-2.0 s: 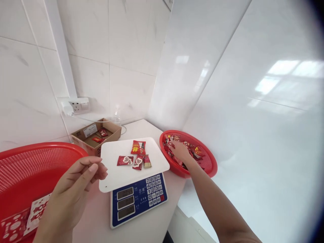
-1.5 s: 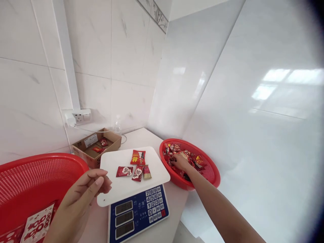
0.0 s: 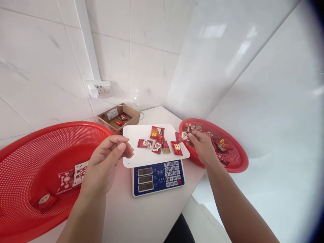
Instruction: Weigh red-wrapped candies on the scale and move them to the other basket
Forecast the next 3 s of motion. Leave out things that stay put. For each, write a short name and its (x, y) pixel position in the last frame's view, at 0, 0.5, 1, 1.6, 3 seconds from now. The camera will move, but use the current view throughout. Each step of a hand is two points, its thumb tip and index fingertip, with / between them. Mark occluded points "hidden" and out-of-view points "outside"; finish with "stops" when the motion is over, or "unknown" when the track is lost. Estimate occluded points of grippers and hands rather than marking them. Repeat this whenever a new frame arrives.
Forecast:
dark red packet with white heart: (183, 136) (194, 153) (161, 165) (128, 137) (131, 139)
left hand: (125, 143)/(126, 141) (126, 143)/(128, 141) (164, 173)/(166, 155) (129, 144)/(124, 131) (133, 147)/(127, 135)
right hand: (187, 133)/(187, 138) (195, 147)/(194, 151) (170, 158)/(167, 159) (162, 155)/(161, 145) (200, 158)/(201, 154)

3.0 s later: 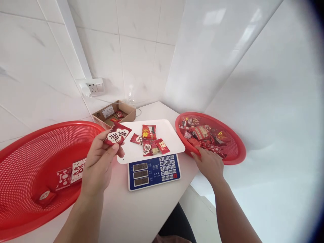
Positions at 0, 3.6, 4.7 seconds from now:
left hand: (119, 143)/(114, 132) (82, 159)/(87, 152) (119, 148)/(127, 141)

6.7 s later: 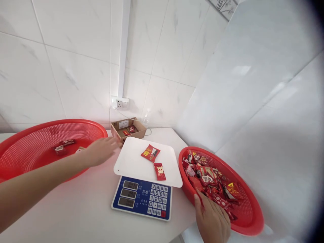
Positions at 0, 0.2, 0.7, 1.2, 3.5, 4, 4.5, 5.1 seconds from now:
red candy packet with yellow lettering: (150, 153) (151, 153) (135, 143) (58, 161) stops
left hand: (115, 150)/(121, 146) (147, 160)/(151, 150) (131, 149)/(135, 145) (143, 168)/(153, 165) unknown
right hand: (197, 197)/(199, 190) (196, 198)/(199, 191) (196, 198)/(199, 191) (196, 198)/(198, 191) (205, 191)/(204, 182) (208, 188)/(210, 189) (201, 164)/(205, 160) (162, 155)/(163, 146)

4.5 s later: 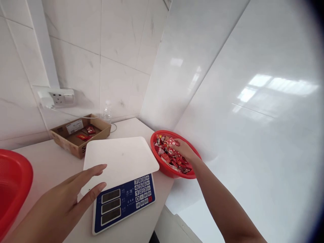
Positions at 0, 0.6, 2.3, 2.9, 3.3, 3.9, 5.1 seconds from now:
red packet with gold emblem: hidden hidden (166, 156) (135, 170) (127, 187) (135, 172) (134, 155)
left hand: (99, 182)/(100, 167) (92, 179)/(94, 165) (99, 183)/(102, 167) (126, 177)/(125, 159) (126, 191)/(122, 159) (107, 169)/(107, 157) (109, 173)/(108, 163)
right hand: (170, 145)/(171, 140) (137, 150)/(135, 141) (165, 158)/(165, 156) (141, 176)/(141, 168) (139, 176)/(135, 175) (145, 162)/(143, 170) (157, 145)/(159, 137)

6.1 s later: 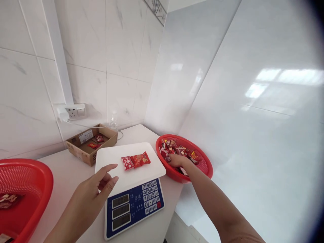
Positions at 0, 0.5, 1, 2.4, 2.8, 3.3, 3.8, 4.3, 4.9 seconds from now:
maroon candy with white print: hidden hidden (174, 152) (129, 168) (129, 168) (129, 168) (130, 173) stops
left hand: (117, 176)/(116, 168) (119, 178)/(120, 169) (120, 178)/(120, 168) (112, 176)/(114, 167) (110, 174)/(112, 166) (120, 178)/(122, 167) (130, 181)/(130, 167) (117, 172)/(116, 162) (117, 173)/(116, 163)
right hand: (167, 164)/(167, 161) (168, 165)/(167, 164) (173, 155)/(174, 151) (142, 153)/(141, 147) (179, 165)/(177, 157) (177, 165)/(177, 160) (176, 165)/(176, 162) (178, 166)/(180, 157) (180, 162)/(181, 168)

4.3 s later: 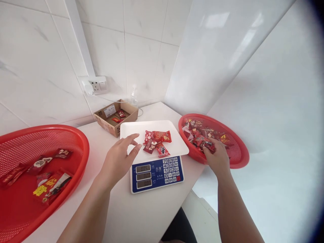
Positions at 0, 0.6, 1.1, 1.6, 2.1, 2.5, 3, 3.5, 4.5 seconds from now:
maroon candy with white print: (150, 146) (150, 146) (150, 146) (150, 146) (150, 146) (150, 146) (150, 146) (151, 146) (109, 156)
red and black candy: (208, 145) (210, 145) (186, 147) (169, 148) stops
left hand: (140, 144)/(138, 135) (140, 145)/(138, 136) (141, 145)/(140, 136) (140, 144)/(138, 136) (139, 145)/(138, 136) (140, 144)/(139, 136) (150, 160)/(155, 152) (152, 164)/(154, 159) (111, 146)/(111, 140)
right hand: (204, 146)/(207, 137) (208, 142)/(208, 149) (186, 148)/(185, 143) (198, 143)/(196, 140) (198, 146)/(199, 148) stops

